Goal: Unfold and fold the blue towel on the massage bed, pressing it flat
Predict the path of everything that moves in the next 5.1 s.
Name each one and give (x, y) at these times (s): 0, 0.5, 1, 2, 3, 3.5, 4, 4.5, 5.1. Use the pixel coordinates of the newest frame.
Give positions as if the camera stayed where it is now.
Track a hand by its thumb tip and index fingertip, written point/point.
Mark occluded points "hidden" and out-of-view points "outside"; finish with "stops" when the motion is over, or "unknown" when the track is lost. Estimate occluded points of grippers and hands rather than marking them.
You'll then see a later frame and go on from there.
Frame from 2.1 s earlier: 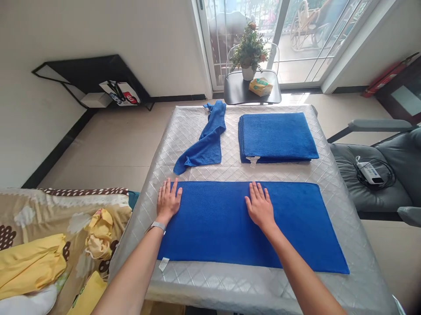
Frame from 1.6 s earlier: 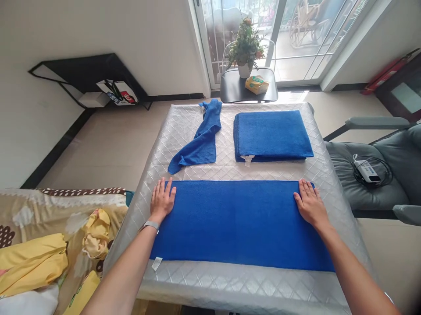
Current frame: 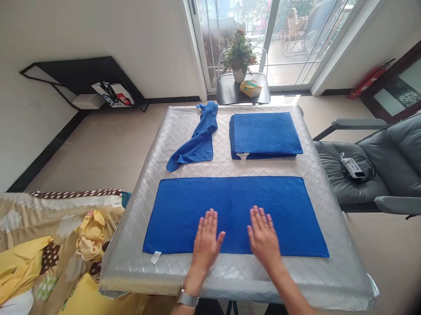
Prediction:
left hand: (219, 231)/(213, 212) (187, 236)/(179, 220) (164, 234)/(153, 220) (177, 234)/(163, 221) (220, 232)/(212, 214) (191, 234)/(182, 218) (189, 230)/(179, 213) (205, 222)/(195, 206) (186, 224)/(173, 210)
right hand: (254, 227)/(255, 210) (252, 232)/(256, 216) (302, 238)/(312, 222) (303, 238)/(312, 222) (251, 229)/(254, 213) (262, 229)/(266, 213) (278, 230)/(285, 213) (263, 216)/(267, 200) (274, 223)/(280, 207)

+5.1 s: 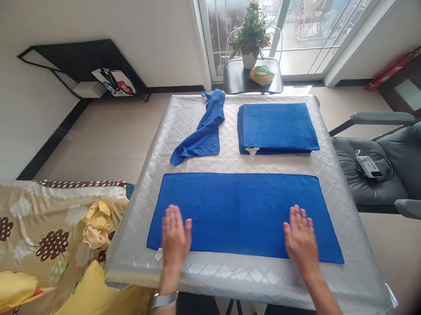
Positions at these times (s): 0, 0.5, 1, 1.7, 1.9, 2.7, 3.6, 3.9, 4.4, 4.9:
left hand: (192, 222)/(178, 207) (219, 218)/(210, 201) (166, 219)/(153, 206) (209, 211)/(198, 195) (166, 212)/(151, 205) (223, 191)/(213, 175) (240, 193)/(237, 176) (224, 191)/(219, 176) (178, 185)/(177, 174) (244, 195)/(240, 178)
right hand: (286, 225)/(294, 208) (254, 213)/(257, 196) (315, 223)/(325, 208) (271, 206)/(277, 191) (311, 215)/(321, 201) (258, 192)/(260, 177) (243, 195)/(241, 179) (259, 190)/(261, 176) (305, 187)/(311, 176) (239, 192)/(239, 178)

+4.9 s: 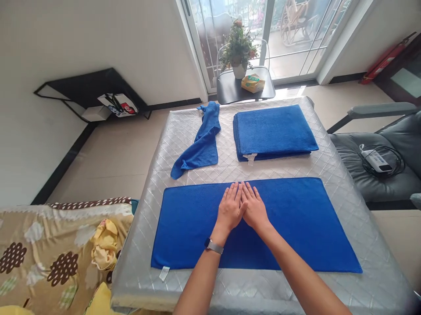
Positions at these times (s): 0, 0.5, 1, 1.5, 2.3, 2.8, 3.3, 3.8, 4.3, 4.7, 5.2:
left hand: (245, 203)/(240, 186) (182, 198)/(176, 187) (177, 197)/(170, 187) (191, 193)/(184, 182) (199, 196)/(195, 184) (178, 195)/(171, 185) (245, 201)/(239, 184) (173, 200)/(166, 191) (242, 220)/(237, 203) (189, 226)/(178, 213) (232, 237)/(225, 217)
right hand: (240, 200)/(238, 185) (295, 191)/(299, 177) (306, 191)/(310, 177) (295, 195)/(299, 178) (271, 195)/(272, 180) (310, 193)/(315, 180) (247, 202)/(244, 185) (302, 190)/(306, 176) (246, 219)/(244, 201) (298, 214)/(305, 198) (253, 231)/(252, 213)

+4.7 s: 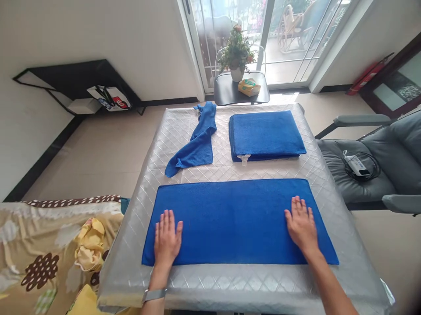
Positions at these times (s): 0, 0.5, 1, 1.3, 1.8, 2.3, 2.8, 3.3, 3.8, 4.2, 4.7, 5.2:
left hand: (182, 223)/(172, 210) (225, 233)/(218, 214) (178, 235)/(168, 221) (165, 239)/(152, 225) (241, 254)/(231, 229) (169, 246)/(156, 232) (235, 243)/(227, 220) (174, 235)/(161, 223) (220, 238)/(222, 222) (215, 224)/(224, 209) (213, 229)/(227, 213) (213, 240)/(229, 222)
right hand: (286, 212)/(293, 197) (244, 227)/(244, 210) (286, 227)/(290, 209) (309, 229)/(314, 211) (233, 246)/(232, 228) (310, 242)/(318, 223) (244, 238)/(243, 220) (295, 223)/(303, 208) (255, 227)/(256, 208) (238, 226)/(235, 216) (234, 228)/(233, 232) (232, 233)/(229, 238)

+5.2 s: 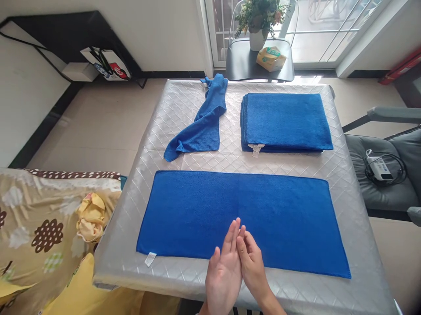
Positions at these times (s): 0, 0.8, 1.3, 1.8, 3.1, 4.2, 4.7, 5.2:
left hand: (215, 244)/(234, 223) (203, 248)/(225, 223) (198, 258)/(230, 235) (194, 271)/(236, 250) (233, 227)/(224, 205) (174, 221)/(176, 214) (243, 206)/(235, 184) (207, 202)/(194, 182)
right hand: (238, 237)/(232, 239) (239, 257)/(233, 237) (242, 288)/(229, 262) (240, 305)/(229, 279) (244, 221)/(251, 204) (303, 220)/(301, 211) (238, 207)/(242, 190) (272, 205)/(286, 189)

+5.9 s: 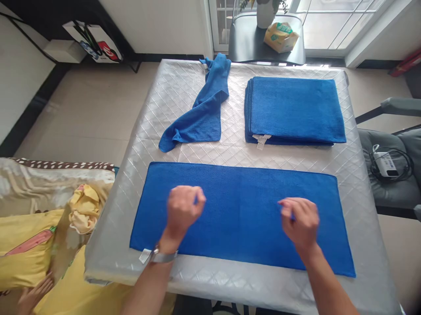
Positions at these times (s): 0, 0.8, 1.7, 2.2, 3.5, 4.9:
left hand: (199, 192)/(200, 190) (203, 180)/(195, 161) (173, 173)/(166, 158) stops
right hand: (288, 205)/(280, 203) (282, 183)/(291, 168) (315, 184)/(325, 172) (315, 184)/(325, 171) (315, 186)/(324, 170) (310, 187)/(323, 171)

